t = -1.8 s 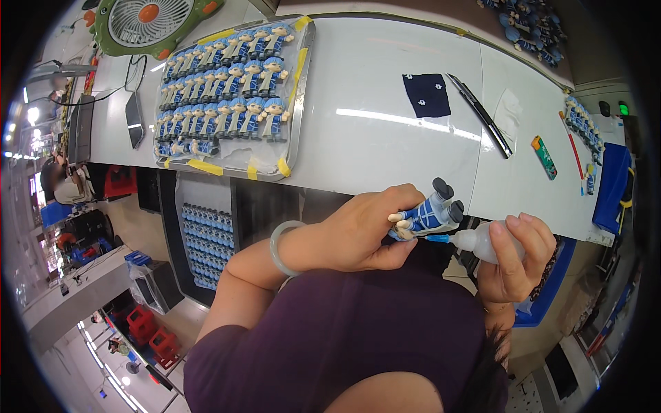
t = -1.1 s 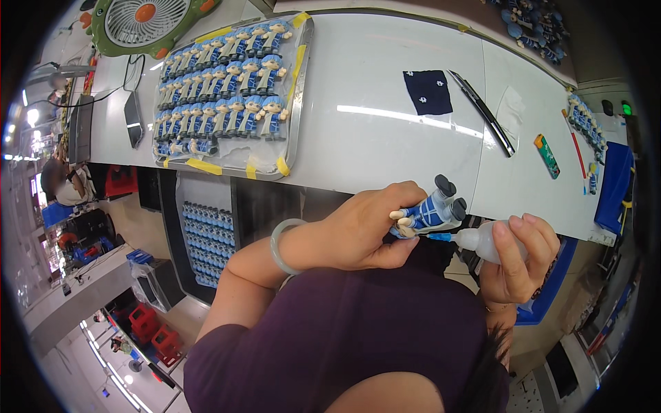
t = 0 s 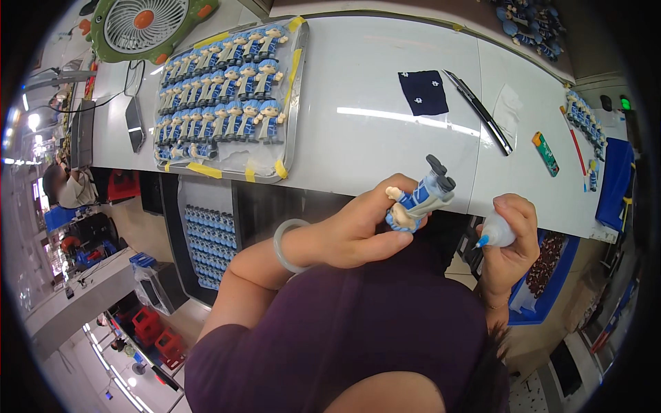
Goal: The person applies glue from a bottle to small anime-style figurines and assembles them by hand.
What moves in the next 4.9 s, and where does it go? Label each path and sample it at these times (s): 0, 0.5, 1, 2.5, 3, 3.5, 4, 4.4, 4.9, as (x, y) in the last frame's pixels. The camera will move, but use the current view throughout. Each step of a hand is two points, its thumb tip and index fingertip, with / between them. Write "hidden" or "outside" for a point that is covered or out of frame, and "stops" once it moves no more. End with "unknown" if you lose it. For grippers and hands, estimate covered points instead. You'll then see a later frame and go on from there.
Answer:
blue-haired caped figurine: (417, 202) (410, 214) (414, 217) (418, 215) (415, 212) (415, 215) (422, 208) (414, 204) (409, 179)
glue bottle with blue needle tip: (498, 231) (478, 234) (483, 241) (486, 242) (510, 230) (504, 221) (499, 220) (496, 220) (493, 223)
left hand: (406, 246)/(426, 197) (399, 255)/(419, 216) (406, 251)/(416, 214) (410, 246)/(419, 211) (406, 243)/(414, 210) (404, 242)/(412, 211) (411, 253)/(432, 197) (422, 255)/(430, 189) (417, 229)/(434, 171)
right hand: (474, 228)/(495, 207) (459, 232)/(477, 210) (480, 233)/(486, 224) (483, 235)/(485, 232) (485, 223)/(510, 208) (476, 226)/(495, 202) (475, 227)/(489, 204) (472, 230)/(486, 204) unknown

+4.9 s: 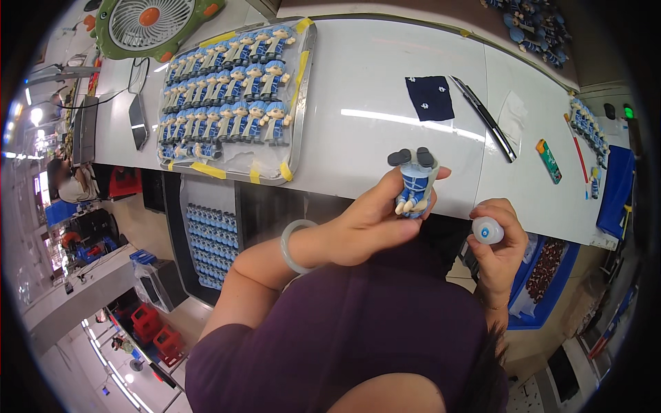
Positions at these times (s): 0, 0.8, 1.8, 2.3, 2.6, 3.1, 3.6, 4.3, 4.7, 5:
blue-haired caped figurine: (415, 186) (412, 206) (411, 223) (414, 221) (416, 220) (408, 221) (400, 217) (421, 203) (409, 190) (416, 201)
glue bottle with blue needle tip: (496, 230) (492, 234) (490, 249) (492, 248) (489, 245) (487, 248) (488, 248) (525, 179) (546, 169) (547, 171)
left hand: (422, 235)/(439, 178) (421, 255)/(431, 211) (409, 254)/(422, 227) (408, 241)/(408, 212) (409, 237)/(407, 210) (411, 237)/(412, 206) (412, 239)/(416, 207) (407, 228)/(435, 218) (404, 230)/(416, 203) (407, 233)/(412, 204)

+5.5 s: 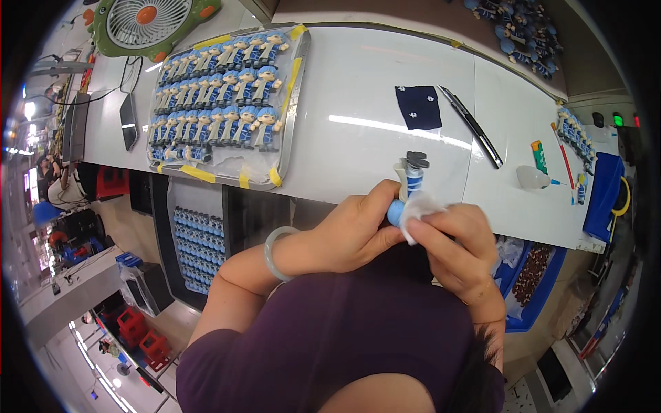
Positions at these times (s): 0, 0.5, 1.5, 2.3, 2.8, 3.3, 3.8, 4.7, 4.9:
blue-haired caped figurine: (408, 189) (406, 194) (407, 209) (223, 157) stops
white tissue: (418, 214) (456, 224) (491, 109) stops
blue-haired caped figurine: hidden hidden hidden hidden hidden hidden (404, 182) (427, 235) (421, 226)
left hand: (408, 231)/(402, 197) (412, 237)/(405, 193) (398, 231)/(404, 202) (234, 162)/(212, 157) (289, 79)/(279, 58) outside (393, 137)/(401, 158) (399, 273)/(408, 224) (402, 269)/(398, 226)
right hand: (434, 237)/(425, 225) (447, 239)/(446, 234) (443, 219)/(435, 208) (426, 201)/(423, 187) (429, 201)/(430, 195) (427, 202)/(429, 194) (419, 216)/(443, 190) (460, 241)/(459, 206) (526, 223)/(557, 213)

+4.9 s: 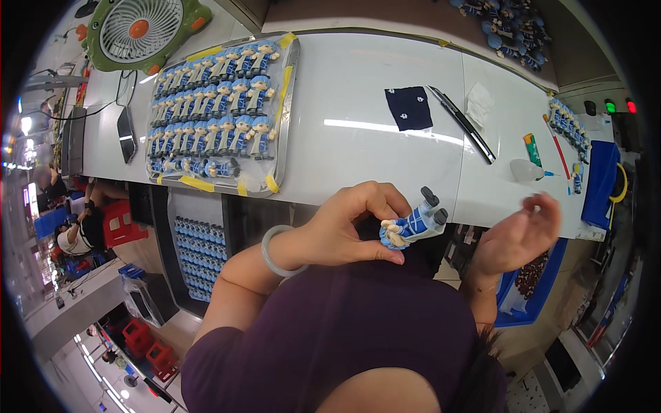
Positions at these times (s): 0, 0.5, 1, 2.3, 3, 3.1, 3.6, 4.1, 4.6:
glue bottle with blue needle tip: (526, 170) (526, 170) (526, 181) (450, 219) (460, 224) (462, 223) (467, 230) (464, 231) (463, 233)
blue-haired caped figurine: (412, 224) (415, 219) (397, 241) (394, 212) (384, 204) (386, 203) (386, 208) (378, 209) (376, 210)
left hand: (396, 266)/(389, 225) (395, 246)/(412, 209) (384, 228)/(418, 202) (397, 248)/(409, 213) (395, 232)/(390, 190) (395, 228)/(388, 189) (393, 223)/(385, 192) (389, 225)/(381, 196) (388, 227)/(381, 194)
right hand: (518, 215)/(549, 202) (512, 168)/(536, 153) (518, 177)/(524, 163) (429, 242)/(441, 210) (451, 223)/(458, 204) (454, 222)/(461, 204) (468, 231)/(466, 216) (462, 237)/(458, 221) (461, 238)/(458, 223)

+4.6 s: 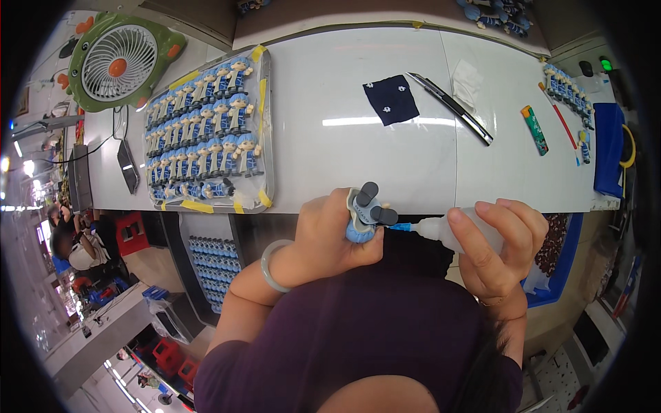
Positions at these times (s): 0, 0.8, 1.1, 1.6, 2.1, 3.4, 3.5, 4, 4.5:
glue bottle with blue needle tip: (456, 230) (458, 236) (460, 234) (489, 198) (451, 177) (461, 202) (455, 206) (465, 205) (466, 191)
blue-haired caped figurine: (365, 214) (362, 215) (363, 214) (359, 205) (391, 214) (366, 232) (365, 233) (392, 210) (409, 221)
left hand: (381, 229)/(366, 197) (381, 234)/(368, 206) (382, 234)/(371, 203) (378, 240)/(373, 210) (366, 224)/(389, 248) (356, 203)/(390, 203) (353, 204)/(390, 203) (382, 223)/(361, 188) (405, 254)/(412, 222)
right hand: (459, 234)/(452, 219) (470, 237)/(453, 227) (462, 239)/(455, 224) (463, 208)/(476, 178) (418, 213)/(428, 177) (447, 224)/(449, 199) (442, 227)/(445, 202) (443, 227)/(449, 201) (431, 227)/(446, 198)

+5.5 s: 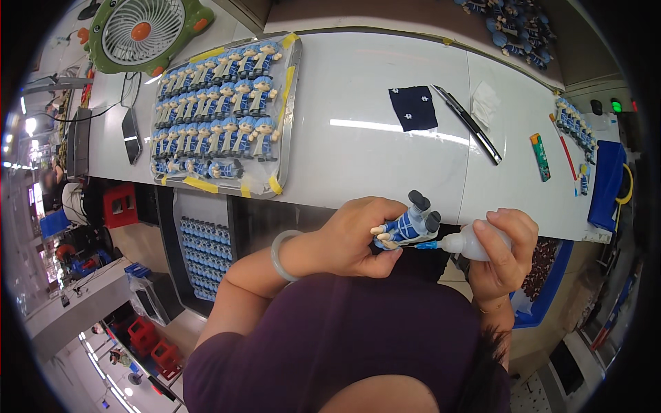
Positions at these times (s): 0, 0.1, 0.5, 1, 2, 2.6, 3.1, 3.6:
blue-haired caped figurine: (406, 226) (405, 225) (406, 226) (407, 226) (390, 223) (393, 234) (394, 232) hidden
left hand: (395, 252)/(406, 218) (393, 249)/(406, 217) (396, 254)/(406, 217) (392, 250)/(408, 217) (388, 283)/(408, 220) (389, 296)/(405, 238) (390, 291)/(405, 235) unknown

